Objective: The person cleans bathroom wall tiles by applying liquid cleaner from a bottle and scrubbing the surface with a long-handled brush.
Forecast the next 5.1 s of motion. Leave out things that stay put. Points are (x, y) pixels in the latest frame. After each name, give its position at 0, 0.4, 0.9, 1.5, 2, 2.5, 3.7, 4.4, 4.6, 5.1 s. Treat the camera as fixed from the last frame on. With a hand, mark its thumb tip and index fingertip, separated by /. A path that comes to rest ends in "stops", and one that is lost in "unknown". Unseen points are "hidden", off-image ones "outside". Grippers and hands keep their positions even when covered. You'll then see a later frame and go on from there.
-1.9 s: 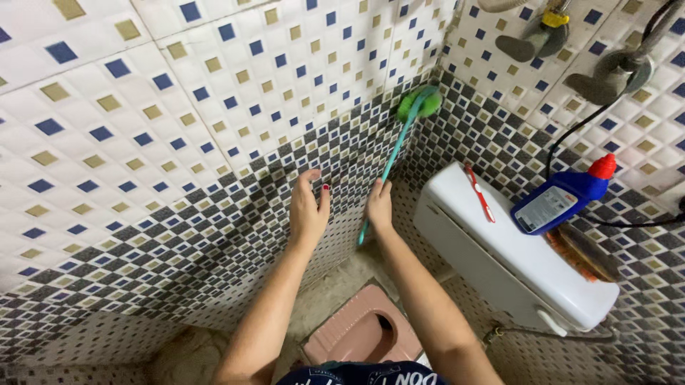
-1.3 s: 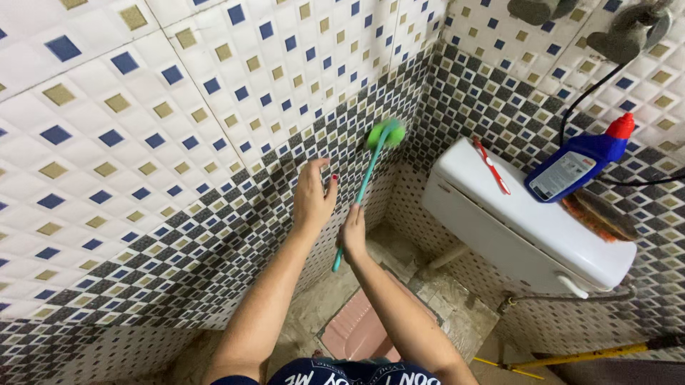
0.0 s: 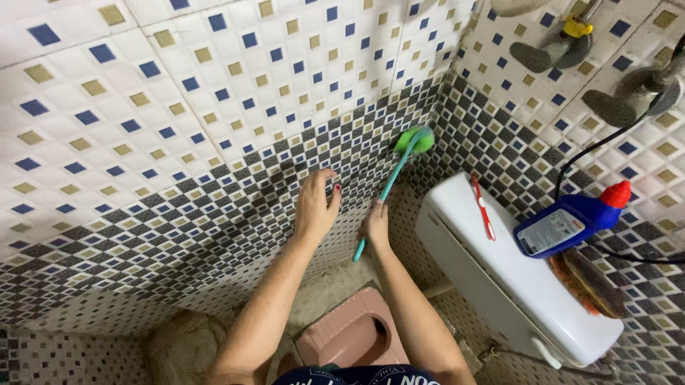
teal long-handled brush with green bristles: (392, 182) (375, 207) (339, 215) (334, 230) (337, 233) (373, 173) (338, 211) (319, 211) (317, 215) (243, 196)
left hand: (336, 186)/(331, 173) (329, 185)/(323, 171) (329, 181)/(324, 167) (311, 192)/(306, 178) (304, 194)/(300, 182) (310, 186)/(305, 173) (271, 195)/(262, 182) (198, 230)/(186, 220) (169, 247)/(155, 239) (159, 276)/(142, 267)
right hand: (380, 202)/(370, 207) (370, 216)/(361, 227) (319, 254)/(321, 249) (318, 246)/(313, 249) (332, 237)/(325, 246) (354, 200)/(357, 199) (333, 242)/(336, 243) (337, 257)/(347, 253) (331, 265)/(348, 258) (270, 201)/(246, 174)

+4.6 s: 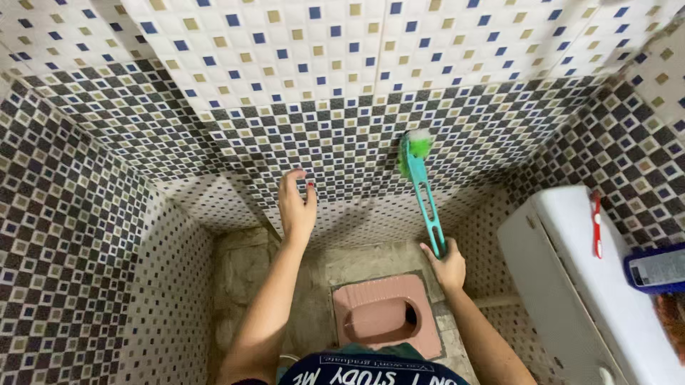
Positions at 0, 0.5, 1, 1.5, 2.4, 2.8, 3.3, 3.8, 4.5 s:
teal long-handled brush with green bristles: (425, 198) (384, 159) (389, 139) (411, 161) (313, 156) (344, 181) (391, 182) (390, 169) (419, 164)
left hand: (309, 184)/(302, 174) (301, 205)/(294, 193) (320, 208)/(309, 197) (336, 203)/(327, 191) (294, 190)/(278, 167) (270, 195)/(254, 176) (271, 197)/(257, 180) (283, 191)/(268, 175) (289, 188)/(274, 173)
right hand: (425, 249)/(442, 249) (406, 170)/(395, 140) (405, 147)/(388, 126) (422, 149)/(403, 142) (333, 167)/(337, 140) (360, 170)/(364, 167) (401, 175)/(398, 170) (397, 173)/(413, 157) (422, 168)/(438, 152)

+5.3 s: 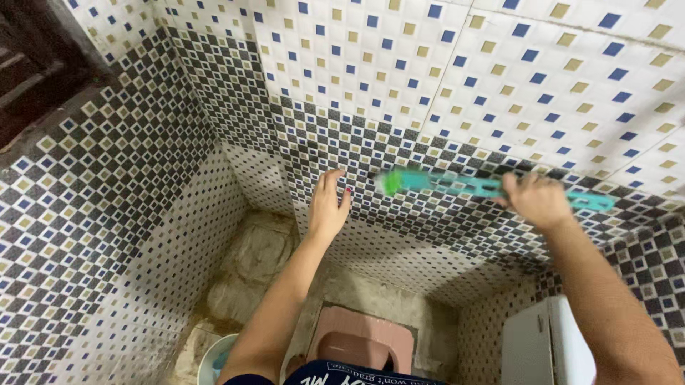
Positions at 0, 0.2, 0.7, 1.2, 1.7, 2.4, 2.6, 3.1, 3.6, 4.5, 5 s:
teal long-handled brush with green bristles: (487, 188) (461, 149) (406, 161) (419, 192) (505, 210) (551, 213) (550, 166) (554, 196) (559, 213) (572, 259) (447, 231)
left hand: (347, 190)/(340, 171) (347, 191)/(342, 173) (342, 196)/(336, 178) (331, 193)/(324, 180) (353, 193)/(346, 179) (372, 197)/(366, 184) (375, 199)/(369, 184) (374, 200)/(367, 186) (364, 199)/(360, 182) (368, 222)/(368, 203) (413, 252)/(410, 240)
right hand: (494, 198)/(522, 190) (479, 177)/(512, 166) (418, 177)/(445, 168) (428, 201)/(451, 189) (507, 212)/(531, 194) (561, 193)/(573, 187) (554, 176)/(585, 156) (558, 200)/(590, 190) (573, 203)/(584, 207) (568, 273)/(605, 284) (461, 280)/(458, 285)

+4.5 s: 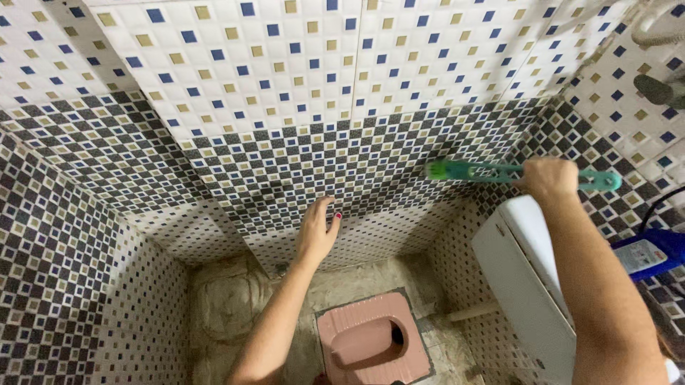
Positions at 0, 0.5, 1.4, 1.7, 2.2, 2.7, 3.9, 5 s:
teal long-handled brush with green bristles: (516, 174) (410, 194) (556, 246) (553, 269) (572, 303) outside outside hidden
blue cleaner bottle with red cap: (648, 255) (648, 255) (648, 255) outside (675, 338) outside outside outside
left hand: (338, 215)/(330, 197) (388, 226)/(380, 216) (549, 266)/(537, 253) (550, 286)/(537, 278) (568, 320)/(559, 311) outside outside unknown
right hand: (518, 187)/(547, 183) (439, 231)/(437, 237) (624, 237)/outside (626, 256)/(658, 258) (605, 312)/(622, 315) outside outside outside

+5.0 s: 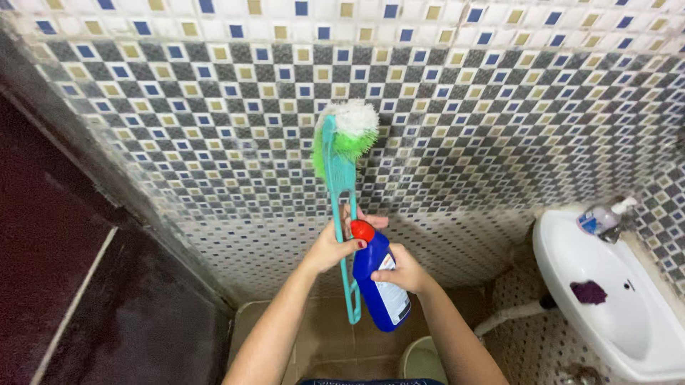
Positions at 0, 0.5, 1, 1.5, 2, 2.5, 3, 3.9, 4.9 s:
teal long-handled brush with green bristles: (344, 209) (380, 199) (409, 227) (464, 328) outside outside outside outside outside
blue cleaner bottle with red cap: (380, 278) (405, 242) (451, 278) (461, 358) outside outside outside outside outside
left hand: (365, 245)/(364, 217) (407, 224)/(390, 207) (425, 250)/(421, 238) (440, 362)/(466, 319) outside outside outside outside outside
right hand: (371, 275)/(368, 257) (391, 250)/(408, 229) (440, 270)/(465, 266) (456, 348)/(488, 354) outside outside outside outside outside

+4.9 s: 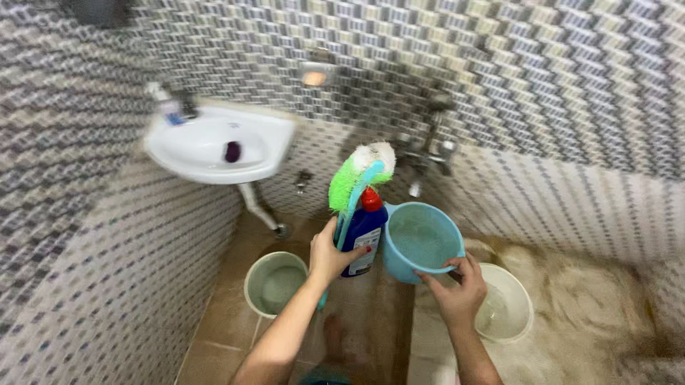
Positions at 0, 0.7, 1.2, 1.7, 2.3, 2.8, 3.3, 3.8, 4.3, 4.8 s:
teal long-handled brush with green bristles: (347, 219) outside outside outside (85, 357) (117, 323) outside outside outside (171, 295)
blue cleaner bottle with red cap: (363, 234) outside outside outside (106, 325) (135, 296) (102, 380) outside outside (199, 290)
light blue plastic mug: (422, 243) (50, 345) outside outside (163, 168) (36, 82) (196, 179) outside (161, 213) (278, 263)
left hand: (365, 248)/(348, 220) outside outside outside (121, 315)/(102, 346) (147, 289)/(125, 314) (118, 368)/outside outside outside (208, 297)/(177, 291)
right hand: (421, 270)/(447, 264) (161, 312)/(161, 271) outside outside (157, 166)/(156, 128) (17, 67)/(47, 31) (198, 183)/(194, 151) (19, 349)/(20, 304) (185, 215)/(211, 194) (305, 264)/(327, 247)

